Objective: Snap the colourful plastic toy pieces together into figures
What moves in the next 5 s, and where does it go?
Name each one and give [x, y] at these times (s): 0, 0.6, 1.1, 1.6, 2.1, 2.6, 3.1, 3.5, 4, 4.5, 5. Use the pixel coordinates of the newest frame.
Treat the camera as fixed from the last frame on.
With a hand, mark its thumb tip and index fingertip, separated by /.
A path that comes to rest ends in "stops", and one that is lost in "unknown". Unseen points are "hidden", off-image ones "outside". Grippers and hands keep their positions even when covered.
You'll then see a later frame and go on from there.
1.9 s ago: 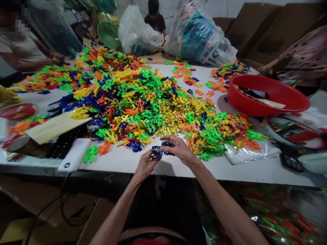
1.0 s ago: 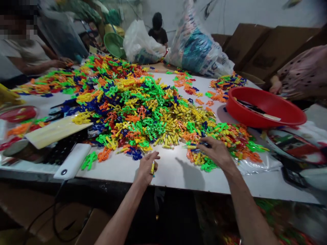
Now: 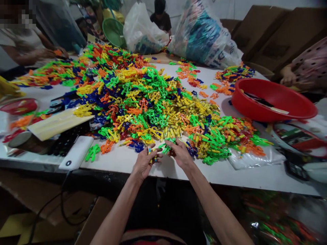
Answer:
green plastic toy figure: [166, 146] [172, 150] [172, 154] [173, 153] hidden hidden hidden hidden hidden hidden hidden
yellow plastic toy figure: hidden hidden hidden hidden hidden [151, 133] [164, 146] [166, 148] [174, 148] [181, 148] [208, 129]
small yellow plastic peg: [150, 151] [159, 159] [162, 160] [163, 157] hidden hidden hidden hidden hidden hidden hidden
small yellow plastic peg: hidden hidden hidden hidden [158, 155] [155, 156] [156, 150] [159, 151] [166, 152] [175, 152] hidden
left hand: [159, 151]/[156, 146] [165, 162]/[160, 147] [168, 162]/[162, 159] [170, 162]/[166, 157] [161, 150]/[159, 150] [155, 149]/[151, 150] [153, 151]/[154, 150] [156, 151]/[156, 150] [165, 151]/[163, 152] [175, 152]/[173, 151] [180, 146]/[179, 144]
right hand: [166, 140]/[169, 142] [173, 147]/[175, 146] [172, 150]/[174, 149] [172, 152]/[174, 150] [199, 130]/[203, 124] [156, 134]/[156, 130] [166, 144]/[170, 142] [167, 148]/[169, 145] [173, 147]/[177, 146] [183, 147]/[184, 147] [209, 128]/[212, 128]

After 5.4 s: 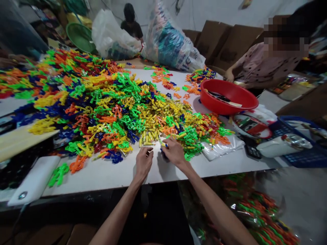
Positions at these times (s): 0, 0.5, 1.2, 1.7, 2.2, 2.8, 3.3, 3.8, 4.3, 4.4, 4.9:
yellow plastic toy figure: hidden hidden [134, 139] [128, 143] [132, 147] [141, 153] [143, 153] [144, 156] [146, 155] [149, 150] hidden
yellow plastic toy figure: hidden hidden hidden hidden [124, 149] [132, 154] [133, 153] [134, 154] [136, 153] [134, 152] [134, 152]
green plastic toy figure: hidden hidden hidden hidden [130, 162] [132, 171] [136, 171] [136, 172] [139, 171] [140, 168] [135, 165]
left hand: [154, 153]/[154, 150] [120, 154]/[127, 144] [135, 140]/[131, 135] [124, 136]/[118, 136] [130, 148]/[128, 148] [140, 157]/[139, 152] [141, 156]/[138, 153] [142, 158]/[140, 155] [144, 157]/[142, 155] [141, 154]/[140, 153] [132, 143]/[136, 147]
right hand: [163, 143]/[162, 141] [150, 149]/[148, 149] [136, 142]/[137, 142] [135, 144]/[136, 143] [139, 147]/[140, 144] [149, 154]/[150, 152] [151, 151]/[152, 152] [151, 152]/[153, 154] [154, 150]/[153, 149] [162, 144]/[161, 143] [152, 139]/[151, 138]

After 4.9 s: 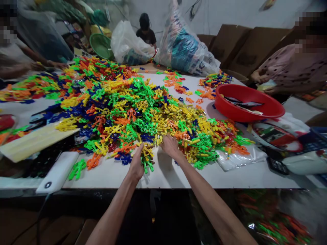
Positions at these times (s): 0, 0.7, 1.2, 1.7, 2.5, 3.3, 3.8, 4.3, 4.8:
yellow plastic toy figure: [147, 152] [152, 153] [156, 157] [156, 159] hidden hidden hidden hidden hidden
green plastic toy figure: [148, 165] [149, 167] [153, 172] [153, 175] [149, 163] [146, 161] [153, 166] [160, 161] hidden
left hand: [146, 144]/[149, 148] [151, 148]/[149, 150] [154, 153]/[154, 156] [156, 154]/[156, 158] [147, 157]/[147, 151] [148, 160]/[145, 157] [153, 162]/[150, 160] [156, 163]/[154, 158] [127, 152]/[130, 148]
right hand: [164, 142]/[163, 140] [163, 155]/[162, 156] [166, 158]/[164, 159] [165, 159]/[164, 160] [167, 141]/[165, 140] [158, 162]/[160, 160] [160, 163]/[161, 163] [172, 156]/[173, 154] [143, 155]/[141, 155]

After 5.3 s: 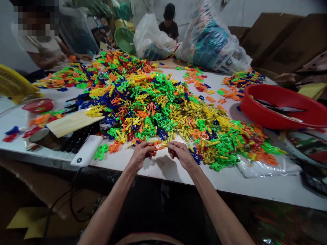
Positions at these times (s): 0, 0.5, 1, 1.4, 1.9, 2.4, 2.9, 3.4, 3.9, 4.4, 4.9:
orange plastic toy figure: [155, 147] [164, 155] [166, 158] hidden hidden hidden hidden hidden hidden hidden hidden
blue plastic toy figure: [137, 142] [137, 142] [137, 142] [141, 147] [138, 147] [153, 150] [159, 152] [180, 142] hidden hidden hidden
blue plastic toy figure: hidden hidden hidden hidden hidden hidden hidden hidden [161, 136] [159, 131] [159, 152]
small yellow plastic peg: hidden hidden hidden hidden hidden hidden hidden hidden hidden [172, 133] [175, 146]
left hand: [156, 147]/[155, 146] [165, 154]/[164, 153] [171, 158]/[169, 157] [139, 152]/[148, 145] [143, 149]/[142, 146] [156, 148]/[152, 148] [160, 149]/[158, 150] [160, 149]/[158, 147] [161, 134]/[164, 134] [164, 133]/[160, 132] [165, 151]/[163, 152]
right hand: [167, 145]/[168, 149] [173, 152]/[172, 156] [173, 156]/[177, 165] [223, 132]/[227, 130] [158, 143]/[155, 141] [163, 152]/[163, 156] [168, 156]/[168, 154] [193, 147]/[193, 145] [167, 138]/[170, 134] [174, 137]/[175, 135] [179, 148]/[179, 150]

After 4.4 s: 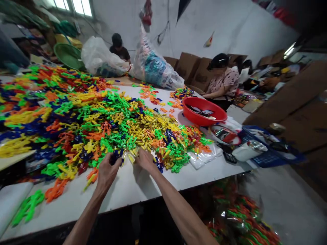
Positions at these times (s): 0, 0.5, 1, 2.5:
blue plastic toy figure: [117, 157] [119, 182] [133, 191] hidden
small yellow plastic peg: [134, 154] [135, 169] [148, 180] hidden
left hand: [122, 158]/[119, 157] [125, 179]/[123, 180] [136, 191]/[135, 192] [110, 162]/[113, 159]
right hand: [136, 157]/[138, 155] [139, 170]/[141, 172] [146, 185]/[149, 187] [136, 171]/[137, 174]

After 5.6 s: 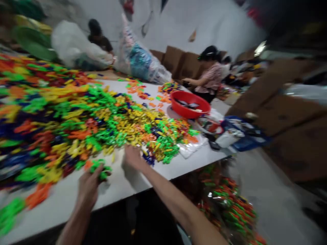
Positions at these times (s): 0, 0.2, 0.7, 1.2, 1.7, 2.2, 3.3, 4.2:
green plastic toy figure: [101, 169] [106, 180] [114, 181] [120, 180] [127, 163] hidden hidden hidden
green plastic toy figure: hidden hidden hidden hidden hidden [112, 137] [131, 182] hidden
left hand: [106, 165]/[105, 170] [109, 172]/[109, 176] [117, 176]/[113, 178] [119, 175]/[119, 177] [124, 162]/[125, 162] [117, 147]/[118, 139] [131, 184]/[131, 179] [102, 145]/[107, 145]
right hand: [128, 154]/[124, 150] [130, 158]/[130, 157] [128, 176]/[132, 171] [130, 175]/[132, 175] [142, 153]/[142, 156] [126, 155]/[125, 152] [135, 173]/[139, 176] [124, 157]/[123, 156]

